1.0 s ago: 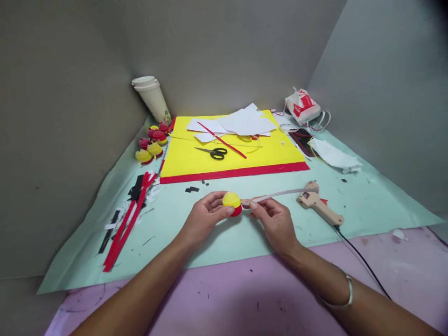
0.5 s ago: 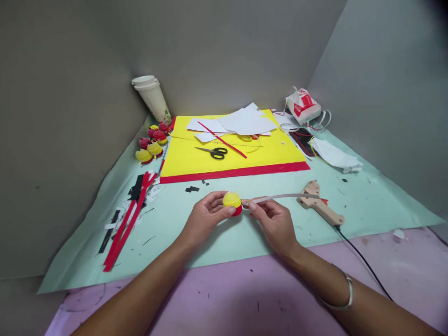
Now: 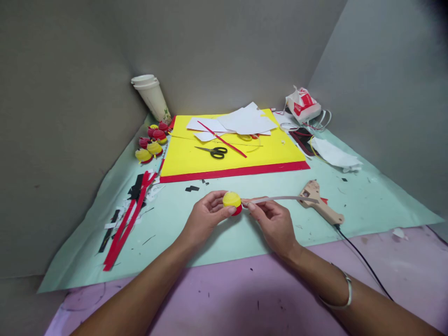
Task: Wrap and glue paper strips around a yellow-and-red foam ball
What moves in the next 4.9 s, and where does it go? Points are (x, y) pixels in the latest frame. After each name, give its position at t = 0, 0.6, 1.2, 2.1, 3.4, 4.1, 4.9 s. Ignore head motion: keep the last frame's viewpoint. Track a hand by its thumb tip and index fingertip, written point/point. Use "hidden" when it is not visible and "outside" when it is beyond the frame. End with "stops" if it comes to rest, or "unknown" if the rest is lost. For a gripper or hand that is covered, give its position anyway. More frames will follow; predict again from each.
white paper strip: (277, 197) (277, 192) (278, 190) (275, 189) (269, 185) (277, 192) (277, 193)
beige hot glue gun: (317, 202) (317, 202) (317, 202) (317, 202) (319, 208) (282, 219) (281, 220)
left hand: (237, 208)/(230, 195) (235, 205)/(233, 193) (235, 205)/(236, 195) (229, 201)/(234, 195) (228, 200)/(232, 194) (235, 206)/(238, 196) (236, 207)/(238, 197)
right hand: (250, 206)/(243, 204) (250, 201)/(246, 205) (253, 198)/(250, 204) (254, 196)/(249, 204) (318, 232)/(304, 209) (277, 236)/(263, 213) (276, 237)/(262, 213)

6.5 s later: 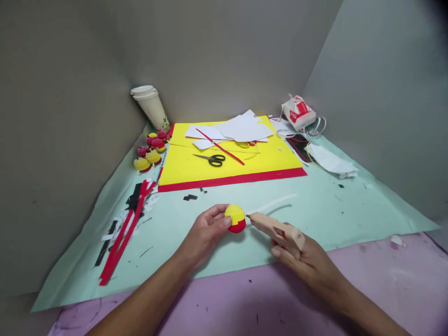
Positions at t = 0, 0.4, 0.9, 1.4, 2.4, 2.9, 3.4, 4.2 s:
white paper strip: (271, 203) (270, 204) (270, 204) (269, 204) (262, 205) stops
right hand: (274, 247)/(262, 237) (273, 248)/(261, 236) (273, 248)/(261, 234) (274, 248)/(262, 236) (274, 247)/(260, 227) (274, 247)/(260, 227) (274, 244)/(261, 218) (275, 242)/(264, 214)

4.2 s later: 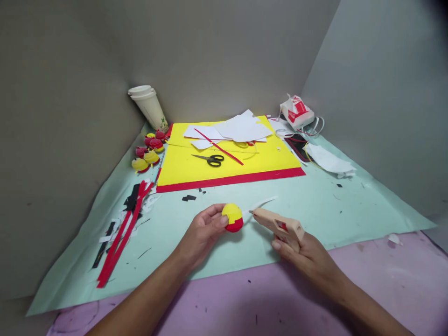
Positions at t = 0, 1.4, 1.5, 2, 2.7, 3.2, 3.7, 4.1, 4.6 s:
yellow-and-red foam ball: (232, 217) (233, 217) (232, 217) (233, 217) (228, 213) (223, 209) (221, 210) (224, 211) (225, 212)
white paper strip: (258, 205) (259, 206) (258, 207) (258, 207) (251, 204) (247, 199) (254, 194) (265, 194) (270, 199)
beige hot glue gun: (279, 226) (282, 225) (284, 226) (282, 226) (321, 213) (314, 207) (323, 217) stops
left hand: (230, 216)/(234, 206) (230, 216)/(234, 206) (230, 217)/(234, 206) (230, 216)/(234, 206) (224, 213)/(229, 205) (218, 208)/(224, 200) (215, 209)/(223, 200) (218, 211)/(225, 201) (219, 214)/(225, 201)
right hand: (273, 242)/(262, 214) (276, 240)/(266, 213) (275, 244)/(263, 215) (274, 242)/(262, 215) (317, 224)/(318, 212) (318, 217)/(307, 211) (255, 195)/(247, 202) (255, 198)/(246, 206) (250, 206)/(242, 216)

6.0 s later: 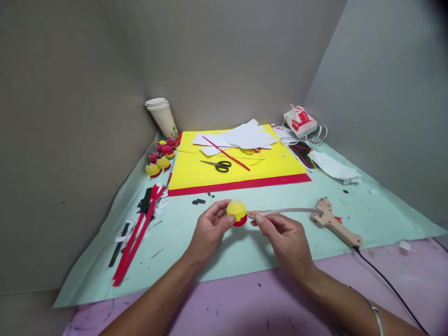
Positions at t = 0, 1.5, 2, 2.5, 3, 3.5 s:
white paper strip: (282, 210) (274, 213) (274, 209) (274, 208) (268, 224) (277, 221)
left hand: (235, 216)/(234, 203) (239, 214)/(232, 204) (240, 215)/(231, 203) (244, 219)/(237, 209) (245, 221)/(235, 211) (241, 218)/(238, 203)
right hand: (255, 216)/(250, 221) (251, 217)/(243, 215) (251, 215)/(243, 215) (250, 215)/(243, 217) (243, 219)/(243, 216) (248, 215)/(246, 212)

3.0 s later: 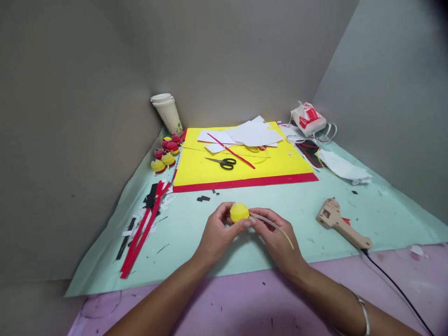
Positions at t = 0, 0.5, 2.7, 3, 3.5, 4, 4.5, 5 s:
white paper strip: (274, 224) (284, 221) (275, 199) (278, 203) (281, 199) stops
beige hot glue gun: (339, 222) (339, 222) hidden (289, 226) stops
left hand: (251, 220)/(241, 210) (247, 217)/(244, 202) (244, 211)/(250, 213) (247, 213)/(254, 215) stops

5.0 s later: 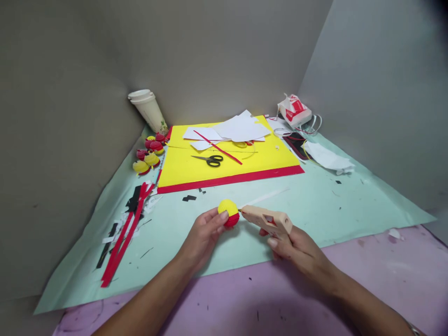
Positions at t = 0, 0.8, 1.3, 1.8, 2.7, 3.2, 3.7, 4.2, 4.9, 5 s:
right hand: (267, 239)/(253, 219) (267, 238)/(253, 218) (268, 238)/(254, 219) (268, 237)/(254, 225) (269, 239)/(257, 231) (269, 238)/(259, 235) (269, 239)/(258, 232) (269, 238)/(259, 234) (269, 238)/(256, 223) (270, 237)/(257, 221)

